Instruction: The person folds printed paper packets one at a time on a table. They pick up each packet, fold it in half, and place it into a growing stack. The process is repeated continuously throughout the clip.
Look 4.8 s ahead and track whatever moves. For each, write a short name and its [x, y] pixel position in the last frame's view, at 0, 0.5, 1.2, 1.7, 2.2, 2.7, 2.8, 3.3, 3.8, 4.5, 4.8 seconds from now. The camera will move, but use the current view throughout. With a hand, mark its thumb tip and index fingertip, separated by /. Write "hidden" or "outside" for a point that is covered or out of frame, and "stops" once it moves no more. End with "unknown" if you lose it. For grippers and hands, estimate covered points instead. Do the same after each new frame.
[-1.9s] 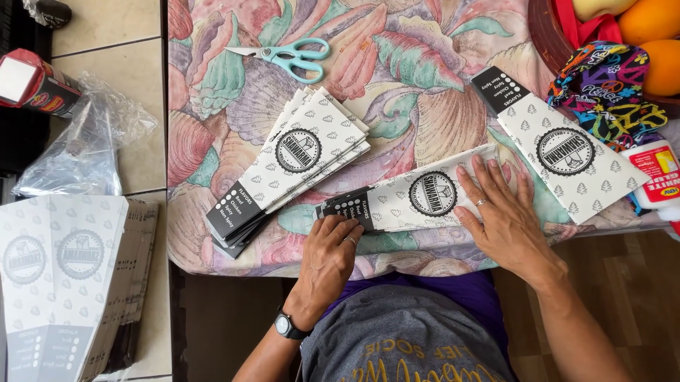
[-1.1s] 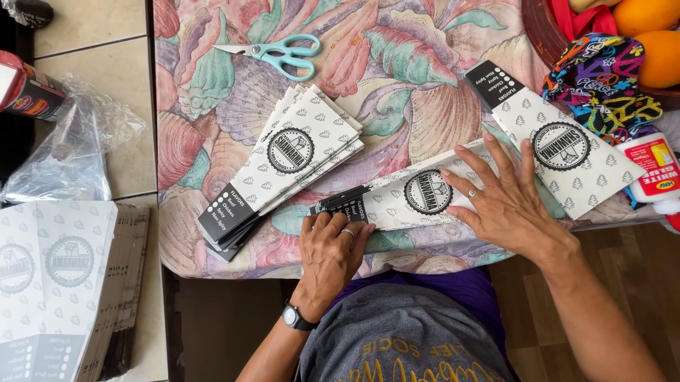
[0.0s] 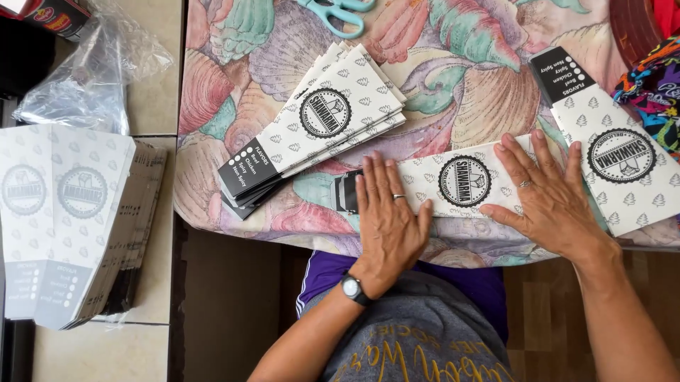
bunch of nested printed paper packets: [611, 145] [611, 145] [627, 165] outside [488, 295] [458, 267] [459, 266] [499, 358] [471, 265] [462, 267] [468, 316]
printed paper packet: hidden hidden hidden hidden hidden [513, 215] [515, 214] [472, 173] [468, 186] [468, 186] hidden
left hand: [430, 199]/[389, 158] [416, 208]/[357, 159] [414, 214]/[366, 161] [421, 214]/[396, 183] [457, 269]/[441, 261] [457, 258]/[448, 251] [461, 258]/[448, 253] [433, 148]/[422, 160] [465, 285]/[450, 253] [453, 273]/[437, 261] [436, 152]/[413, 156]
right hand: [488, 213]/[500, 146] [485, 213]/[518, 140] [605, 197]/[628, 182] outside [566, 292]/[542, 272] [488, 247]/[497, 233] [499, 242]/[510, 241] outside [503, 261]/[515, 274] [481, 265]/[500, 262] outside/[493, 366]

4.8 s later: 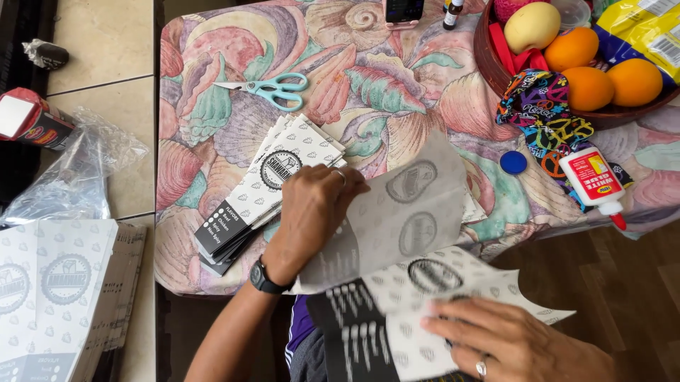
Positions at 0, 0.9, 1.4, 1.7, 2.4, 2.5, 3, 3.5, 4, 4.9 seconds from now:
bunch of nested printed paper packets: [425, 313] [416, 266] [413, 273] [412, 272] [442, 301] [437, 290] [412, 263] [412, 272] [437, 339] [411, 265]
printed paper packet: [393, 215] [398, 199] [398, 199] [398, 199] hidden hidden hidden hidden hidden hidden
left hand: [366, 182]/[350, 189] [402, 271]/[397, 273] [400, 274]/[394, 271] [405, 276]/[397, 271] [376, 202]/[367, 205] [388, 222]/[367, 219] [398, 264]/[392, 263] [404, 272]/[394, 267] [358, 173]/[352, 172] [401, 264]/[394, 263]
right hand: [459, 366]/[452, 350] [435, 257]/[447, 268] [422, 271]/[429, 262] [424, 266]/[434, 265] [458, 309]/[459, 324] [442, 288]/[452, 296] [420, 262]/[421, 248] [418, 273]/[423, 254] [461, 357]/[455, 340] [421, 263]/[428, 253]

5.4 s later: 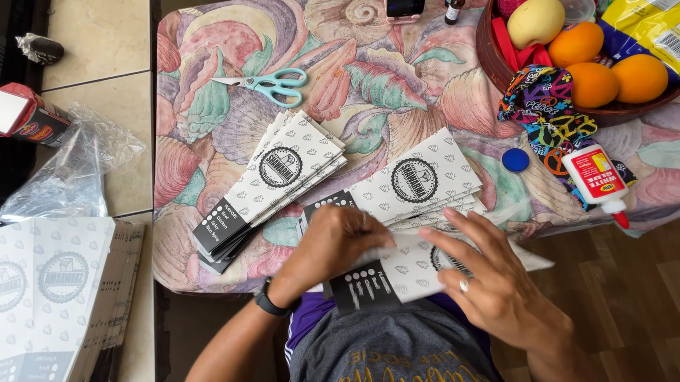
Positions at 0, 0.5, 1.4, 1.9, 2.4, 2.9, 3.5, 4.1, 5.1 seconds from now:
stack of folded printed paper packets: [404, 204] [404, 204] [404, 204] [404, 204] [404, 204] [395, 195] [392, 205] [388, 203] [403, 216]
bunch of nested printed paper packets: [425, 271] [439, 321] [412, 272] [431, 301] [471, 225] hidden hidden hidden hidden
left hand: [397, 248]/[391, 241] [367, 182]/[364, 188] [402, 266]/[393, 263] [366, 167]/[350, 171] [378, 225]/[376, 217] [389, 253]/[369, 189] [369, 237]/[377, 181] [388, 224]/[387, 186] [267, 172]/[262, 177]
right hand: [438, 273]/[451, 282] [469, 327]/[456, 329] [419, 266]/[427, 252] [455, 350]/[439, 322] [505, 224]/[489, 226] [428, 242]/[404, 177] [446, 232]/[399, 173] [413, 215]/[403, 179] [475, 198]/[466, 156]

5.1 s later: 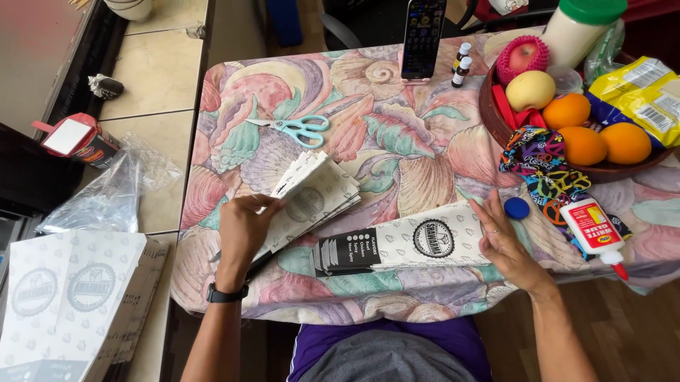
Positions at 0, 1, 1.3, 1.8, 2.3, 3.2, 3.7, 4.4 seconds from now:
bunch of nested printed paper packets: [292, 212] [437, 294] outside [423, 350] [420, 316] outside [418, 353] [417, 321]
printed paper packet: hidden [435, 243] [412, 234] [408, 236] [406, 233] hidden hidden hidden
left hand: [288, 204]/[284, 208] [410, 249]/[403, 249] [395, 201]/[394, 202] [423, 272]/[413, 255] [413, 307]/[407, 305] [388, 211]/[379, 212] [385, 228]/[389, 229] [407, 316]/[404, 311]
right hand: [478, 241]/[469, 202] [464, 313]/[461, 311] outside [468, 333]/[468, 341] [446, 306]/[445, 289] outside [449, 359]/[458, 361] [435, 321]/[439, 305]

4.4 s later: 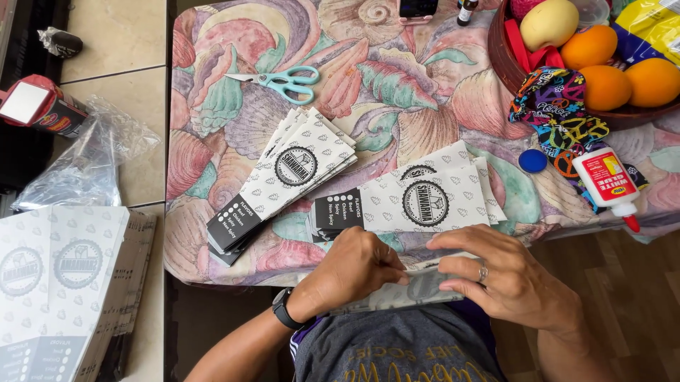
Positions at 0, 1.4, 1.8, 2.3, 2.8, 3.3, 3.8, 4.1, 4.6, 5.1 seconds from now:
bunch of nested printed paper packets: [420, 284] [427, 293] [418, 274] [422, 272] [457, 335] [545, 162] [553, 167] stops
left hand: [408, 278]/[405, 273] [411, 247]/[393, 245] [410, 269]/[404, 271] [404, 255]/[401, 255] [383, 174]/[376, 180] [393, 219]/[376, 200] [374, 243]/[381, 178] [374, 245]/[386, 176] [400, 220]/[390, 178] [378, 220]/[370, 181]
right hand: [439, 283]/[443, 267] [450, 280]/[459, 288] [436, 266]/[437, 252] [439, 283]/[453, 285] [502, 343]/[498, 327] [583, 159]/[555, 153] [465, 236]/[415, 157] [461, 229]/[416, 163] [400, 222]/[391, 178] [440, 209]/[445, 160]

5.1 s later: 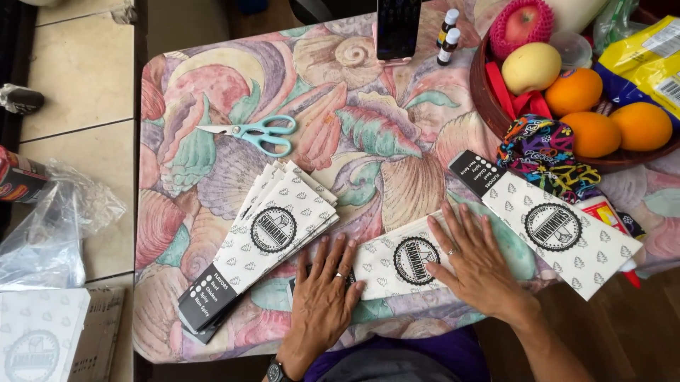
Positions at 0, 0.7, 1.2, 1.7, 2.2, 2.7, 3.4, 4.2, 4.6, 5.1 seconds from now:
light blue scissors: [251, 133] [251, 133] [251, 133] [251, 133] [251, 133] [251, 133] [246, 131] [342, 126] stops
stack of folded printed paper packets: [393, 263] [400, 268] [389, 255] [396, 124] [387, 126] [393, 124] stops
bunch of nested printed paper packets: [543, 221] [543, 221] [543, 221] [543, 221] [543, 221] [526, 222] [388, 263] [400, 262] [405, 265] [416, 274]
left hand: [364, 282]/[354, 240] [365, 284]/[325, 245] [347, 300]/[283, 266] [341, 281]/[291, 256] [338, 276]/[299, 252] [336, 274]/[309, 252] [358, 289]/[355, 258] [361, 281]/[358, 261] [364, 283]/[358, 279] [367, 293]/[361, 288]
right hand: [429, 267]/[430, 216] [424, 254]/[420, 235] [439, 245]/[424, 231] [422, 115]/[412, 106] [420, 108]/[408, 82] [464, 233]/[459, 202] [286, 136]/[273, 123] [366, 149]/[368, 137] [420, 265]/[413, 256] [409, 291]/[401, 282]

